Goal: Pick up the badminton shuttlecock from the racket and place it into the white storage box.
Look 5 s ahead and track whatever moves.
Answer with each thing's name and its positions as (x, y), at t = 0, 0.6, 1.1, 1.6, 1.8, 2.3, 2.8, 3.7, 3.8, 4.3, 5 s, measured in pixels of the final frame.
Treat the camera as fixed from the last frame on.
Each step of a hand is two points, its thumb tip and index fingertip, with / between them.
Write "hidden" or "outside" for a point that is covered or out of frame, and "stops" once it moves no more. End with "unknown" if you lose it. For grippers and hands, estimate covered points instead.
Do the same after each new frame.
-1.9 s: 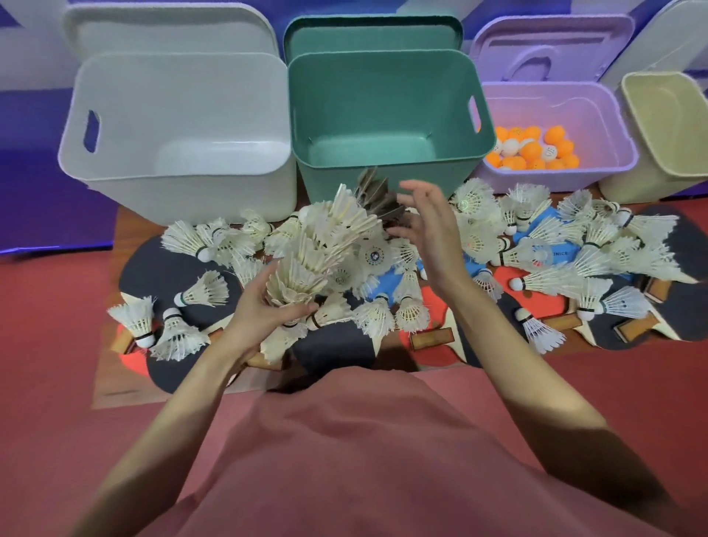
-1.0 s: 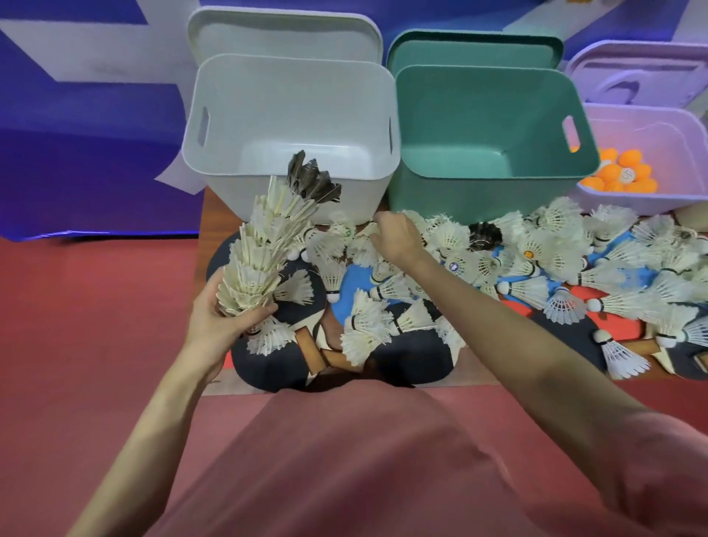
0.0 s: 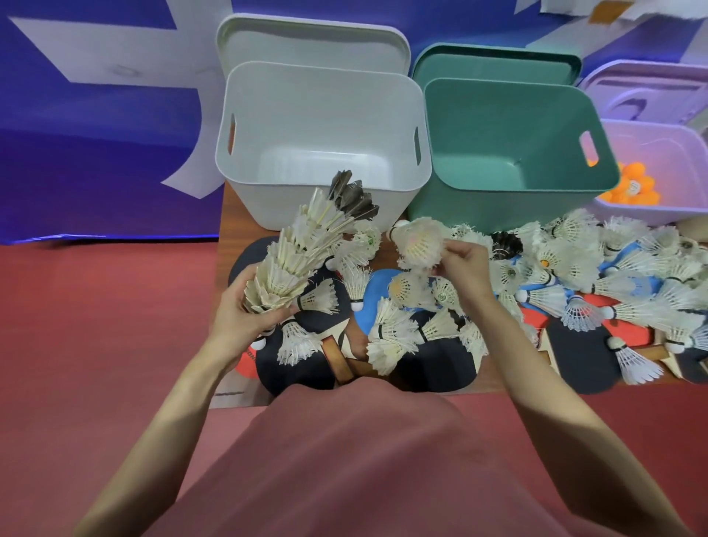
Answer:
shuttlecock stack with black band: (308, 244) (315, 237) (315, 157) (350, 110) (364, 83) (346, 131) (335, 154) (325, 176) stops
white feather shuttlecock: (418, 242) (413, 184) (408, 105) (441, 75) (443, 53) hidden hidden hidden hidden hidden hidden
left hand: (298, 312)/(283, 268) (300, 308)/(295, 255) (299, 264)/(284, 210) (281, 185)/(282, 125) (298, 144)/(299, 90) (292, 157)/(295, 123) (292, 168)/(297, 146) (307, 164)/(303, 156) (296, 150)/(294, 143) (256, 211)/(261, 196) (268, 338)/(306, 317)
right hand: (438, 259)/(424, 248) (419, 204)/(406, 205) (450, 91)/(410, 78) (425, 86)/(413, 83) (428, 59)/(426, 54) (394, 149)/(397, 116) (388, 162)/(386, 152) (382, 170)/(380, 169) (373, 168)/(371, 160) (364, 216)/(362, 205) (346, 259)/(352, 237)

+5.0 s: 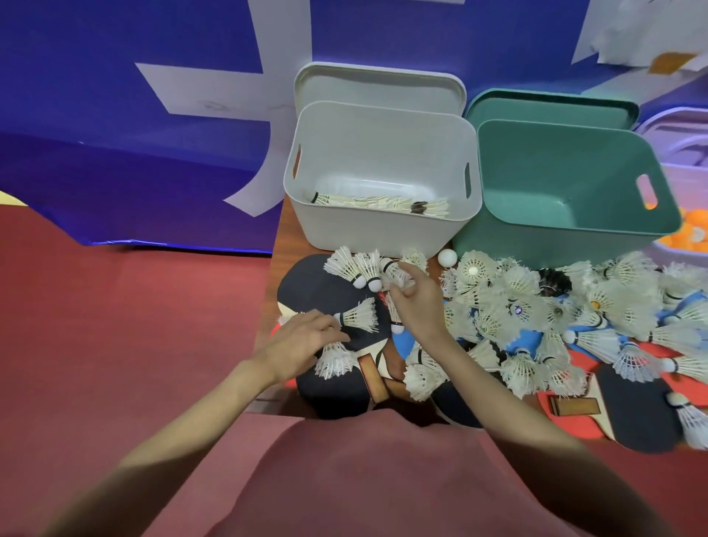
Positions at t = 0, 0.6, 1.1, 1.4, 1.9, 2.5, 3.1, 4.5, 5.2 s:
white shuttlecock stack: hidden (354, 332) (308, 334) (280, 345) (288, 334) (341, 314) (330, 313) (384, 328) (435, 307)
white feather shuttlecock: (398, 277) (394, 297) hidden hidden hidden hidden hidden hidden hidden
white feather shuttlecock: hidden hidden hidden hidden hidden (432, 353) (432, 353) (447, 344) hidden
left hand: (312, 350)/(349, 333) (357, 355)/(355, 321) (319, 362)/(310, 325) (292, 376)/(275, 343) (297, 360)/(281, 330) (346, 340)/(335, 302) (336, 343)/(329, 311) (386, 358)/(375, 325) (429, 349)/(429, 305)
right hand: (392, 281)/(399, 261) (411, 305)/(419, 275) (322, 326)/(316, 325) (318, 325)/(295, 308) (338, 293)/(330, 290) (402, 293)/(393, 275) (402, 271)/(391, 262) (469, 342)/(476, 371) (527, 300)/(514, 321)

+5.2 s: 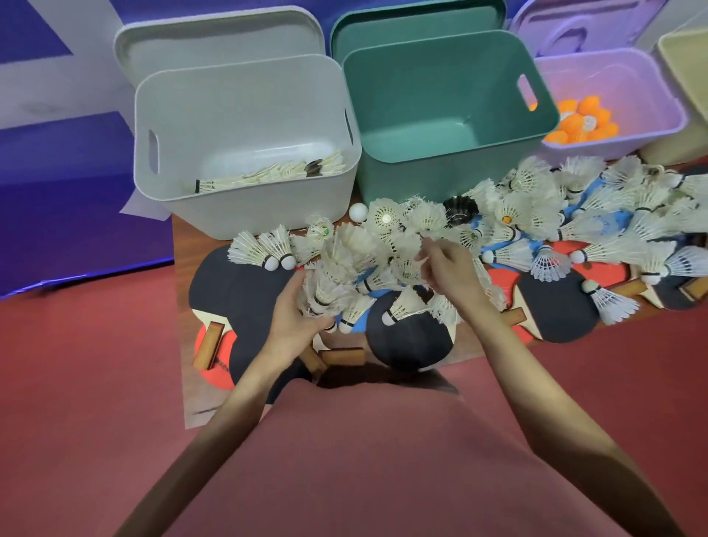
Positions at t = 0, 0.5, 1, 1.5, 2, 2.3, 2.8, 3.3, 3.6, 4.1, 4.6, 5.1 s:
white shuttlecock stack: (337, 271) (331, 281) (342, 288) (296, 295) (278, 293) (280, 303) (273, 297) (255, 278) (255, 282) (279, 281) (294, 287) (307, 281)
white feather shuttlecock: (404, 306) (403, 295) (375, 267) hidden hidden hidden hidden hidden hidden hidden hidden hidden
white feather shuttlecock: (385, 217) (385, 217) (385, 217) (385, 217) (381, 213) (335, 232) (295, 250) hidden hidden hidden hidden hidden
white feather shuttlecock: hidden hidden hidden hidden (310, 317) (310, 317) (310, 317) (310, 317) (317, 319) (358, 172) (366, 189) (337, 223)
left hand: (343, 315)/(330, 271) (341, 323)/(322, 284) (346, 330)/(330, 296) (297, 343)/(278, 314) (273, 340)/(255, 310) (269, 344)/(255, 314) (269, 355)/(250, 318) (272, 339)/(245, 304) (272, 344)/(243, 309) (289, 347)/(262, 311) (304, 353)/(279, 317) (313, 355)/(285, 316)
right hand: (425, 238)/(417, 263) (408, 290)/(415, 277) (389, 272)/(377, 264) (388, 256)/(380, 249) (384, 224)/(375, 223) (354, 239)/(347, 234) (311, 267)/(296, 269) (342, 271)/(326, 260) (335, 318)/(330, 320) (381, 177)/(377, 172) (387, 188)/(384, 183) (373, 211)/(364, 204)

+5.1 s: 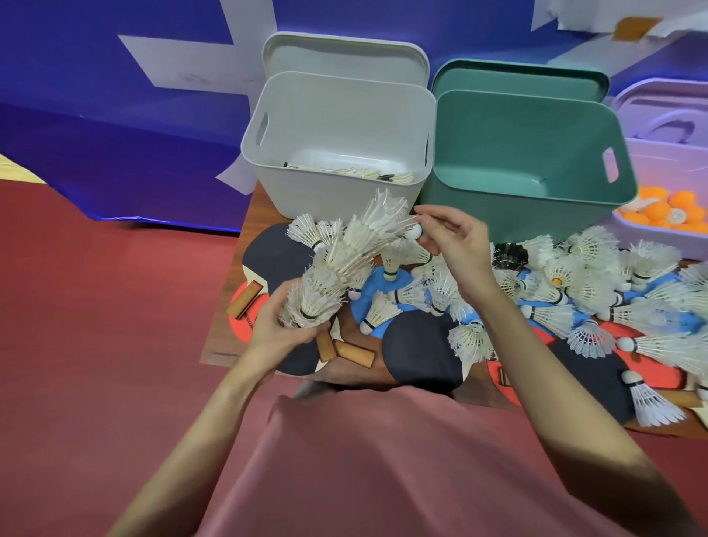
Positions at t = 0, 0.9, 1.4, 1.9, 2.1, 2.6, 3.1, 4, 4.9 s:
white shuttlecock stack: (345, 260) (337, 260) (336, 243) (344, 151) (361, 118) (355, 147) (352, 152) (343, 146) (343, 146)
white feather shuttlecock: (379, 312) (389, 274) (388, 206) hidden hidden hidden hidden hidden hidden
white feather shuttlecock: hidden hidden hidden (331, 239) (331, 239) (331, 239) (331, 239) (331, 239) (345, 209)
left hand: (328, 327)/(317, 284) (323, 323)/(310, 282) (307, 310)/(300, 269) (288, 187)/(288, 142) (303, 143)/(312, 105) (312, 150)/(324, 132) (317, 155)/(325, 136) (320, 230)/(287, 247) (320, 249)/(312, 232)
right hand: (423, 217)/(417, 209) (402, 272)/(404, 267) (407, 203)/(404, 202) (425, 134)/(428, 108) (431, 106)/(424, 87) (404, 138)/(404, 124) (401, 155)/(400, 149) (347, 240)/(333, 209) (353, 216)/(347, 213)

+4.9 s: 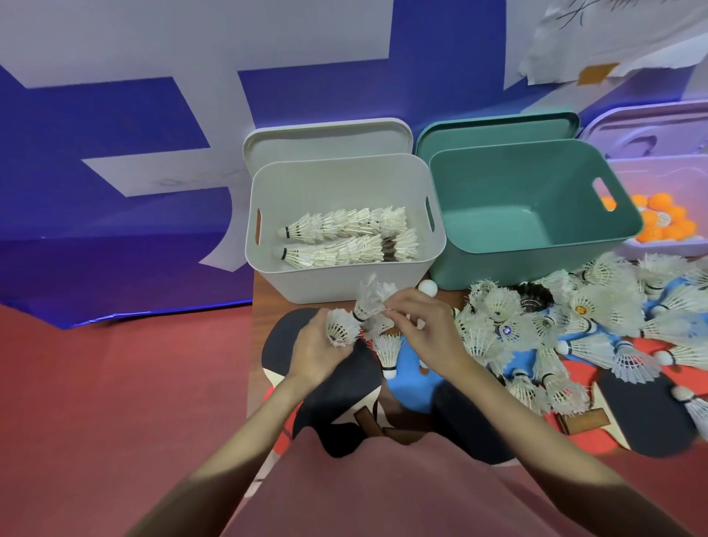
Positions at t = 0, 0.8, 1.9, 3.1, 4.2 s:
short white shuttlecock stack: (342, 328) (326, 333) (349, 332) (374, 326) (382, 333)
white feather shuttlecock: hidden hidden hidden (439, 326) (410, 313)
left hand: (353, 343)/(341, 328) (339, 352)/(329, 331) (359, 353)/(349, 317) (379, 353)/(369, 321) (377, 365)/(377, 334)
right hand: (389, 311)/(381, 309) (396, 347)/(385, 327) (429, 316)/(417, 300) (454, 309)/(451, 301) (433, 320)/(430, 323)

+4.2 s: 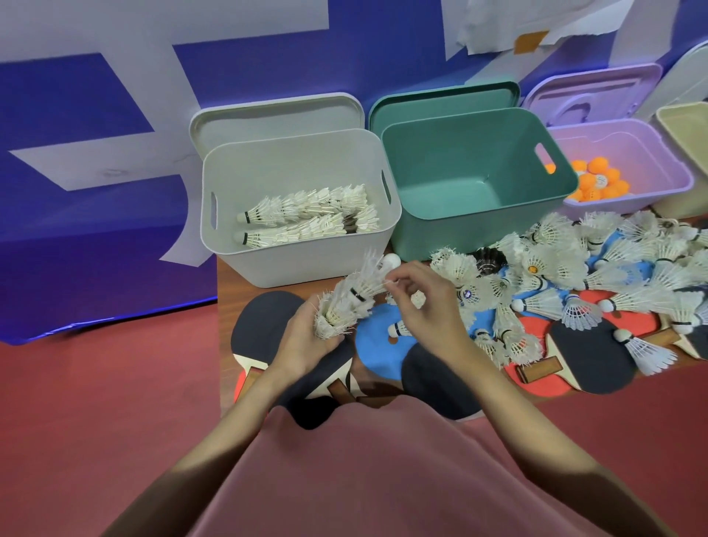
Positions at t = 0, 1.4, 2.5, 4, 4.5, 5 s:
short white shuttlecock stack: (345, 302) (352, 303) (347, 273) (406, 285) (389, 293) (382, 299)
white ping-pong ball: (392, 261) (392, 261) (392, 262) (579, 157) hidden hidden
white feather shuttlecock: (400, 329) (370, 285) hidden hidden hidden hidden
white feather shuttlecock: hidden hidden hidden (456, 264) (453, 266) (461, 236)
left hand: (344, 334)/(340, 303) (343, 336)/(343, 302) (345, 311)/(335, 274) (402, 328)/(396, 289) (388, 335)/(379, 297) (382, 340)/(372, 302)
right hand: (390, 282)/(388, 285) (388, 291)/(383, 289) (394, 268)/(396, 264) (464, 274)/(468, 271) (459, 284)/(462, 281) (473, 241)/(472, 258)

